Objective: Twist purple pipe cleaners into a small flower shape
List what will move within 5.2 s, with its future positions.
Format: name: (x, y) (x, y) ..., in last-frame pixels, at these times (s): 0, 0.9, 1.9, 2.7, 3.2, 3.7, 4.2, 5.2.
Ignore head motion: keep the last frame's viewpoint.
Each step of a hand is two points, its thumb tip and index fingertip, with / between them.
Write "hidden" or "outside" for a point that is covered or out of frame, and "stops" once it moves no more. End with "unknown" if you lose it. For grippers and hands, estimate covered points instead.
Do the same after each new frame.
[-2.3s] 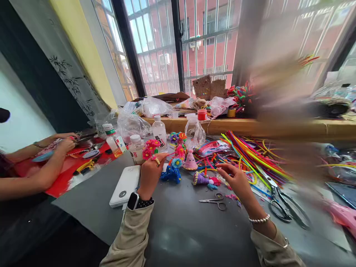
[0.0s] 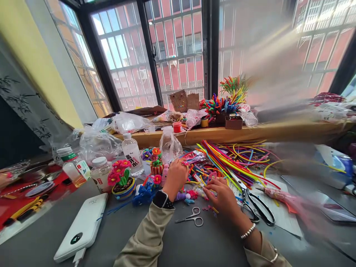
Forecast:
left hand: (189, 168)/(188, 166) (196, 160)/(196, 160) (190, 160)/(189, 159) (192, 162)/(191, 159) (189, 160)/(190, 162) (189, 162)/(190, 161) (191, 183)/(190, 182) (190, 173)/(193, 166)
right hand: (205, 189)/(204, 191) (207, 187)/(208, 190) (208, 188)/(208, 191) (208, 188)/(208, 193) (206, 189)/(206, 192) (207, 188)/(206, 185) (216, 182)/(217, 167) (206, 191)/(202, 189)

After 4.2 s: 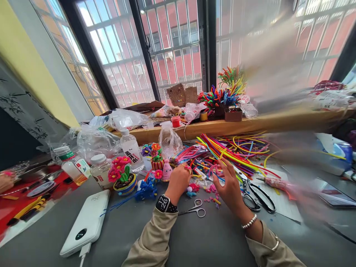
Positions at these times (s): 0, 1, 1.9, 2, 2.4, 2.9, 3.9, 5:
yellow pipe cleaner: hidden hidden (208, 161) (207, 160) (198, 162) (207, 154) (205, 160) (212, 169)
left hand: (192, 176)/(191, 175) (190, 166)/(193, 160) (204, 164)/(204, 165) (199, 161)/(200, 163) (186, 157)/(187, 158) (193, 164)/(192, 162) (187, 159)/(190, 161) (202, 175)/(204, 179)
right hand: (217, 174)/(217, 159) (207, 183)/(203, 182) (210, 181)/(203, 176) (212, 178)/(206, 173) (217, 176)/(213, 164) (224, 170)/(228, 155) (219, 171)/(214, 169) (223, 169)/(222, 169)

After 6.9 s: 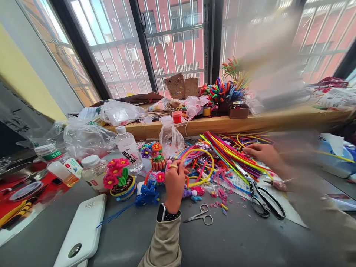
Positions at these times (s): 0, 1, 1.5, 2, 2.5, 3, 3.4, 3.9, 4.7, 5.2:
yellow pipe cleaner: (205, 157) (198, 170) stops
purple pipe cleaner: hidden hidden hidden (228, 141) (217, 132) (179, 142) (169, 144) (192, 168) (217, 179) (229, 172)
purple pipe cleaner: hidden hidden hidden hidden hidden hidden hidden hidden (214, 182) (229, 172)
left hand: (183, 164)/(185, 165) (183, 164)/(181, 163) (184, 165)/(181, 163) (186, 165)/(183, 163) (198, 168)/(192, 157) (189, 166)/(192, 173) (187, 166)/(192, 173) (194, 164)/(199, 176) (219, 181)/(222, 191) (215, 184)/(213, 189)

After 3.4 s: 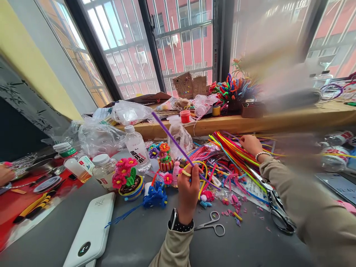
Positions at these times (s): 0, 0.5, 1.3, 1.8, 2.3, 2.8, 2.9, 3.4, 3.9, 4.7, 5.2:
purple pipe cleaner: (177, 144) (202, 171) (230, 184) (244, 176) (247, 177) (245, 170) (244, 170) (242, 168) (241, 166) (240, 161) (241, 164)
purple pipe cleaner: hidden hidden (227, 188) (244, 177) (247, 178) (245, 171) (245, 171) (242, 169) (241, 167) (240, 163) (241, 167)
left hand: (196, 168)/(201, 175) (204, 166)/(210, 179) (233, 186)/(236, 197) (227, 189)/(224, 194) (224, 191)/(222, 195) (213, 178)/(211, 176) (211, 176)/(209, 174) (205, 170)/(201, 169) (201, 167)/(199, 167) (199, 168)/(199, 165) (197, 166)/(197, 164)

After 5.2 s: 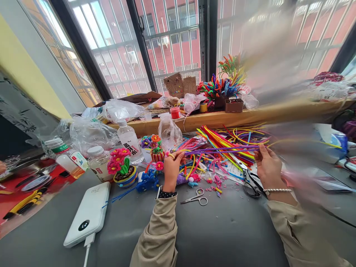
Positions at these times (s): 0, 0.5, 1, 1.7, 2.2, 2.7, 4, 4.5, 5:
purple pipe cleaner: (221, 149) (220, 150) (217, 146) (215, 143) (213, 140) hidden (204, 149) (204, 154) (205, 152)
purple pipe cleaner: (221, 151) (220, 151) (217, 150) (218, 162) (213, 160) hidden (208, 166) (205, 168) (205, 167)
right hand: (259, 146)/(263, 147) (260, 146)/(262, 148) (254, 145)/(258, 147) (250, 144)/(253, 147) (246, 142)/(252, 141) (227, 132)/(225, 135) unknown

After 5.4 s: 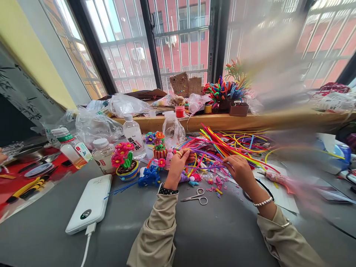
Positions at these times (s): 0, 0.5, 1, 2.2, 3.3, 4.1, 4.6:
purple pipe cleaner: (206, 154) (204, 154) (202, 155) (210, 167) (204, 164) stops
purple pipe cleaner: (206, 168) (203, 166) (202, 167) (213, 173) (204, 169) stops
purple pipe cleaner: (209, 150) (205, 146) (207, 156) (232, 151) (207, 157) (203, 156) (203, 157)
left hand: (191, 150)/(192, 151) (198, 152)/(198, 153) (192, 151)/(191, 151) (196, 157)/(196, 157) (195, 157)/(191, 148) (196, 154)/(196, 145) (195, 152)/(192, 147)
right hand: (223, 162)/(222, 163) (219, 167)/(214, 166) (218, 166)/(215, 165) (232, 156)/(230, 155) (217, 164)/(213, 161) (216, 166)/(210, 164) (217, 165)/(211, 163)

